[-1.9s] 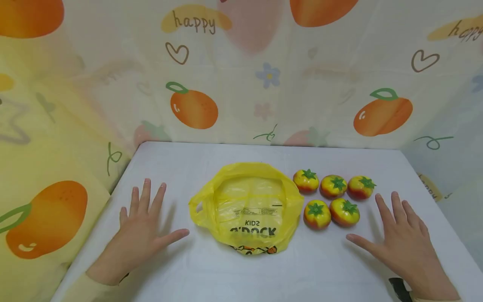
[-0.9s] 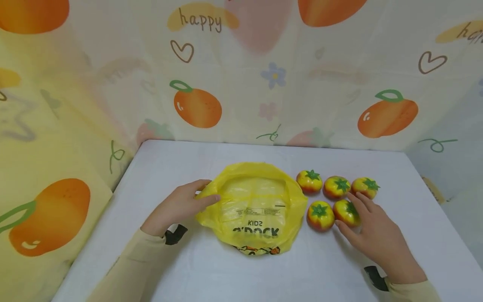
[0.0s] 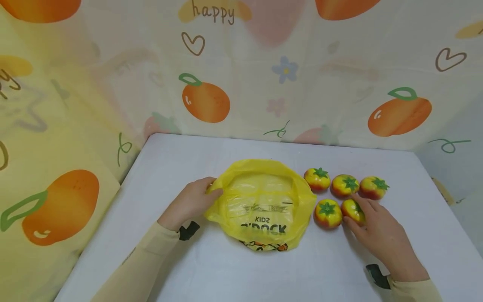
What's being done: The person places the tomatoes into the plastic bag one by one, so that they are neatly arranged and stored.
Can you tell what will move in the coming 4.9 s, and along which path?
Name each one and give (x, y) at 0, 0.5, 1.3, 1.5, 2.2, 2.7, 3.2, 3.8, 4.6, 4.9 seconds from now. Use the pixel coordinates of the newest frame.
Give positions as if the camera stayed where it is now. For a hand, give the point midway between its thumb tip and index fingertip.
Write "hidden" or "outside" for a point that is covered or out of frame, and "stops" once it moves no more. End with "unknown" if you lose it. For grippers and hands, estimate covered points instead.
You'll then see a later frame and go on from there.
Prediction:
yellow-red tomato: (353, 211) (358, 195) (259, 175) (248, 178) (242, 183) stops
right hand: (343, 210) (345, 193) (249, 173) (237, 176) (232, 182) (234, 182) (233, 184) (232, 186) (248, 187) (283, 191)

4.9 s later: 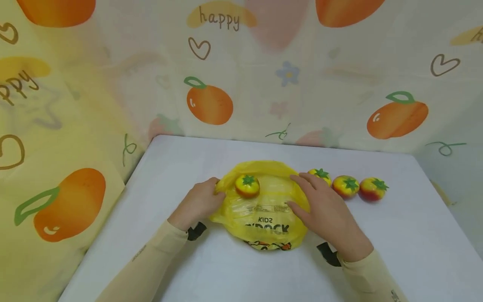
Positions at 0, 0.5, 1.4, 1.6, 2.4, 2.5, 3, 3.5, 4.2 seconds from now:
yellow-red tomato: (328, 212) (328, 212) (328, 212) (328, 212) (324, 181) (317, 179) (283, 177) (272, 182) (272, 183)
right hand: (286, 190) (314, 204) (314, 209) (315, 210) (312, 179) (305, 177) (272, 174) (261, 178) (262, 181)

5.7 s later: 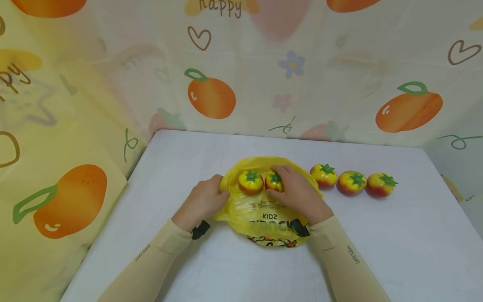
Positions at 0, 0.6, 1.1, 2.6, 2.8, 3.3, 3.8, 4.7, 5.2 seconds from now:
yellow-red tomato: (323, 176) (323, 176) (323, 176) (323, 176) (324, 172) (321, 172) (323, 170) (307, 171) (257, 190)
right hand: (264, 179) (265, 178) (273, 173) (312, 169) (311, 169) (309, 170) (310, 168) (294, 169) (245, 191)

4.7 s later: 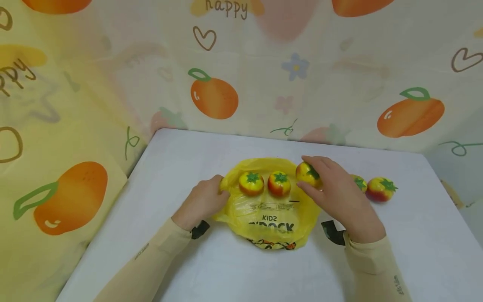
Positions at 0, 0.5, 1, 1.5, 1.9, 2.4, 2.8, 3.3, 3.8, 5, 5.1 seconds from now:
yellow-red tomato: (308, 175) (258, 192) (245, 205) (242, 209) (242, 210) (242, 210) (242, 211) (242, 210) (247, 209) stops
right hand: (295, 172) (245, 193) (232, 205) (229, 208) (230, 208) (230, 208) (230, 209) (231, 208) (248, 198) (336, 175) (337, 175)

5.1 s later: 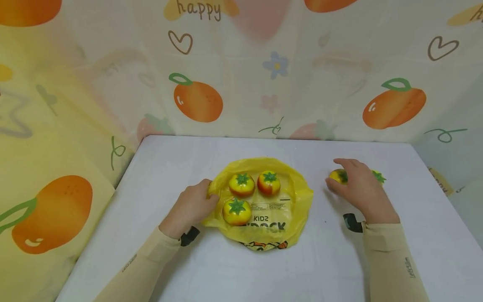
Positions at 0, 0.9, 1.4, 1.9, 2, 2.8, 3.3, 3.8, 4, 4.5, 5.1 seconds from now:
yellow-red tomato: (339, 178) (337, 178) (337, 179) (335, 176) (334, 177) (309, 174) (279, 187) (268, 201) (267, 206) (263, 214) (262, 217)
right hand: (325, 171) (325, 176) (325, 177) (322, 175) (321, 175) (296, 174) (266, 189) (255, 202) (254, 206) (250, 214) (248, 218)

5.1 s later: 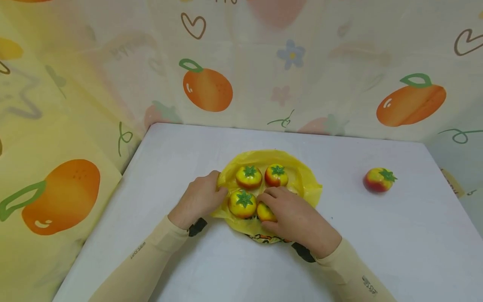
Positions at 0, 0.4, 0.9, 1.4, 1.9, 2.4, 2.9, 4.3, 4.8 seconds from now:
yellow-red tomato: (379, 180) (379, 180) (379, 180) (379, 180) (379, 180) (379, 180) (379, 180) (382, 176) (367, 172)
right hand: (254, 211) (254, 214) (255, 214) (271, 196) (329, 167) (361, 161) (366, 168) (361, 173) (343, 166)

